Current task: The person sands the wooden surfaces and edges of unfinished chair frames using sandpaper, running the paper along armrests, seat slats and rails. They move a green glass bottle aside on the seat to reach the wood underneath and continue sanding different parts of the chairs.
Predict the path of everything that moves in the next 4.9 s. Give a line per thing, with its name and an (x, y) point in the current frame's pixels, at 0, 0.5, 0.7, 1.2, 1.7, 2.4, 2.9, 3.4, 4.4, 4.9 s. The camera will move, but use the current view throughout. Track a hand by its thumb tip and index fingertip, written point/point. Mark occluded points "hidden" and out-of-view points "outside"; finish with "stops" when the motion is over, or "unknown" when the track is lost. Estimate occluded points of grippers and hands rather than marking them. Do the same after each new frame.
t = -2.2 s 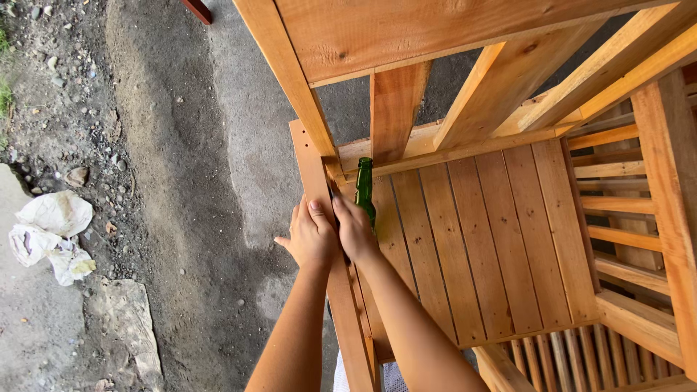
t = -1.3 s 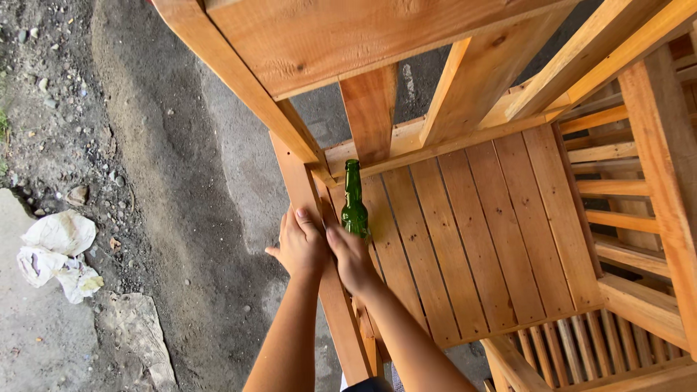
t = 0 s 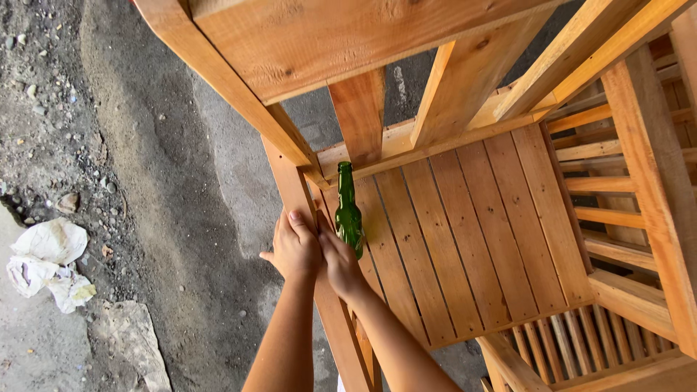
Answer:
gray sandpaper sheet: (322, 226) (316, 219) (310, 202) (311, 218) (317, 239) (365, 328) (357, 298) (341, 248) (336, 185) (336, 195)
left hand: (292, 210)/(293, 205) (288, 211)/(289, 205) (287, 211)/(289, 207) (283, 210)/(288, 206) (287, 208)/(287, 201) (296, 185)/(294, 177) (313, 245)/(319, 231) (322, 249)/(329, 234) (341, 243)/(339, 228) (335, 247)/(337, 231)
right hand: (319, 215)/(310, 194) (316, 213)/(305, 196) (313, 212)/(300, 207) (313, 221)/(306, 200) (316, 251)/(309, 223) (364, 339)/(357, 306) (360, 323)/(354, 285) (336, 268)/(345, 229) (330, 207)/(334, 166) (326, 216)/(337, 175)

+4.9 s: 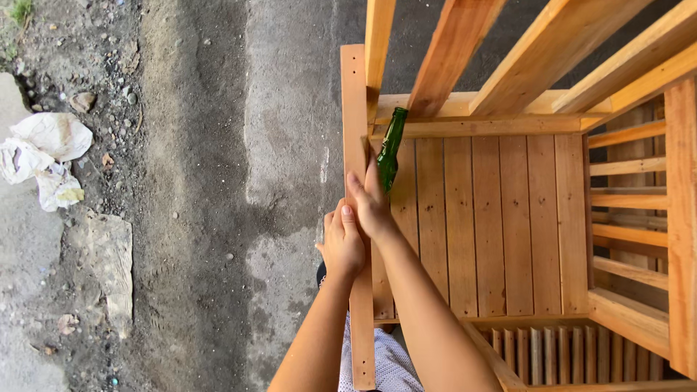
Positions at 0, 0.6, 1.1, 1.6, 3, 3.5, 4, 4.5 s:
gray sandpaper sheet: (366, 155) (343, 162) (334, 178) (338, 209) (341, 111) (340, 188) (352, 326) (345, 300)
left hand: (345, 209)/(349, 198) (321, 211)/(327, 203) (303, 212)/(312, 222) (301, 214)/(308, 224) (311, 210)/(317, 213) (315, 212)/(322, 208) (313, 206)/(321, 212) (312, 200)/(320, 211)
right hand: (352, 169)/(370, 138) (334, 174)/(348, 144) (319, 188)/(333, 158) (337, 225)/(335, 191) (326, 108)/(340, 79) (324, 204)/(349, 167) (339, 322)/(352, 270) (340, 308)/(344, 266)

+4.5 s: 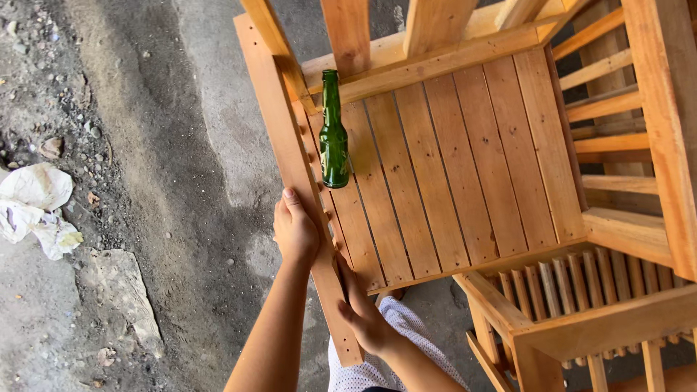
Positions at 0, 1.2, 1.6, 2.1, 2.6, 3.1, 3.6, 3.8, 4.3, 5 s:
green glass bottle: (333, 134) (333, 134) (333, 134) (333, 134) (333, 134) (333, 134) (333, 134) (333, 134) (332, 156) (492, 177)
gray sandpaper sheet: (341, 280) (327, 280) (332, 296) (330, 273) (323, 248) (302, 206) (306, 177) (288, 105) (410, 185) (486, 215)
left hand: (286, 190)/(301, 198) (266, 191)/(285, 200) (266, 190)/(285, 197) (269, 188)/(287, 200) (270, 186)/(290, 197) (266, 188)/(287, 196) (289, 202)/(303, 210) (292, 211)/(303, 209) (353, 124)/(327, 131) (481, 164)/(473, 146)
right hand: (333, 290)/(336, 247) (326, 295)/(321, 244) (327, 309)/(323, 258) (326, 299)/(323, 243) (322, 282)/(323, 228) (293, 251)/(308, 200) (308, 208)/(312, 178) (277, 123)/(279, 105) (428, 184)/(415, 183) (500, 232)/(489, 221)

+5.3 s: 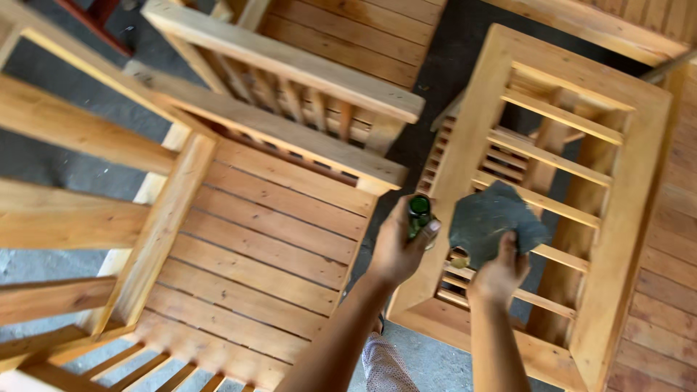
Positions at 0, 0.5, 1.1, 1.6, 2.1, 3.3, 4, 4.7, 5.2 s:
green glass bottle: (419, 218) (463, 229) (457, 233) (481, 214) stops
gray sandpaper sheet: (495, 223) (516, 251) (489, 278) (382, 249) (273, 240) (8, 190) (126, 139) (174, 224) (177, 227)
left hand: (438, 222)/(423, 202) (465, 237)/(457, 212) (450, 254)/(452, 211) (325, 264)/(308, 235) (172, 323)/(141, 315) (168, 302)/(133, 305) outside outside/(4, 257) outside
right hand: (512, 232)/(512, 222) (532, 263)/(528, 252) (506, 288)/(504, 280) (393, 254)/(388, 246) (280, 243)/(277, 233) outside/(17, 172) (82, 158)/(152, 121) (149, 224)/(187, 212) (149, 225)/(185, 218)

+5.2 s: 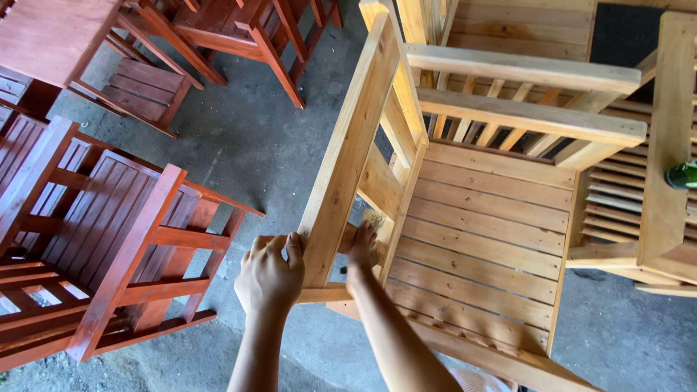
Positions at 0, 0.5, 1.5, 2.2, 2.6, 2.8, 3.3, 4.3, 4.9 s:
gray sandpaper sheet: (371, 226) (363, 237) (382, 248) (377, 220) (380, 222) (376, 223) (382, 233) (407, 252) (401, 244)
left hand: (291, 236)/(290, 246) (283, 237)/(266, 222) (378, 283)/(346, 268) (394, 271)/(355, 255) (396, 279)/(355, 257) (396, 281)/(353, 261) (398, 284)/(355, 264) (404, 285)/(361, 262) (405, 282)/(362, 257)
right hand: (359, 223)/(370, 221) (363, 231)/(373, 234) (385, 246)/(372, 240) (377, 236)/(364, 213) (385, 215)/(376, 215) (379, 222)/(374, 228) (385, 233)/(373, 228) (397, 235)/(398, 251) (394, 228)/(385, 229)

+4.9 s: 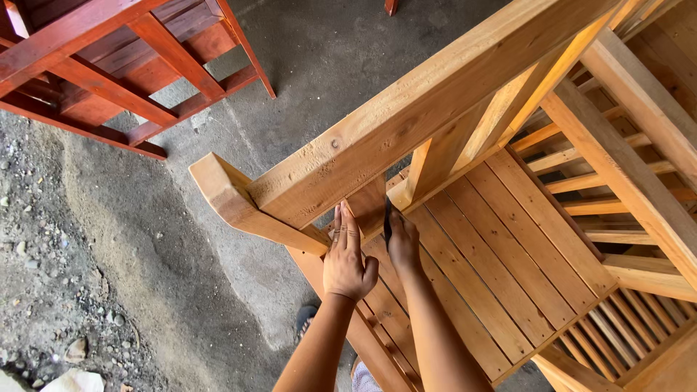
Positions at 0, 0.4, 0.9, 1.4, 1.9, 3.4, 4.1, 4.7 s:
gray sandpaper sheet: (388, 221) (388, 194) (401, 183) (424, 195) (417, 180) (409, 198) (326, 208) (349, 192)
left hand: (367, 258)/(344, 207) (380, 250)/(346, 206) (379, 241)/(366, 208) (379, 258)/(370, 211) (370, 242)/(367, 196) (366, 226)/(356, 178) (332, 206)/(336, 201) (354, 180)/(336, 168)
right hand: (393, 202)/(382, 195) (373, 203)/(396, 174) (365, 216)/(402, 181) (441, 206)/(423, 181) (406, 213)/(407, 174) (416, 214)/(404, 198) (372, 121)/(364, 83) (338, 138)/(340, 78)

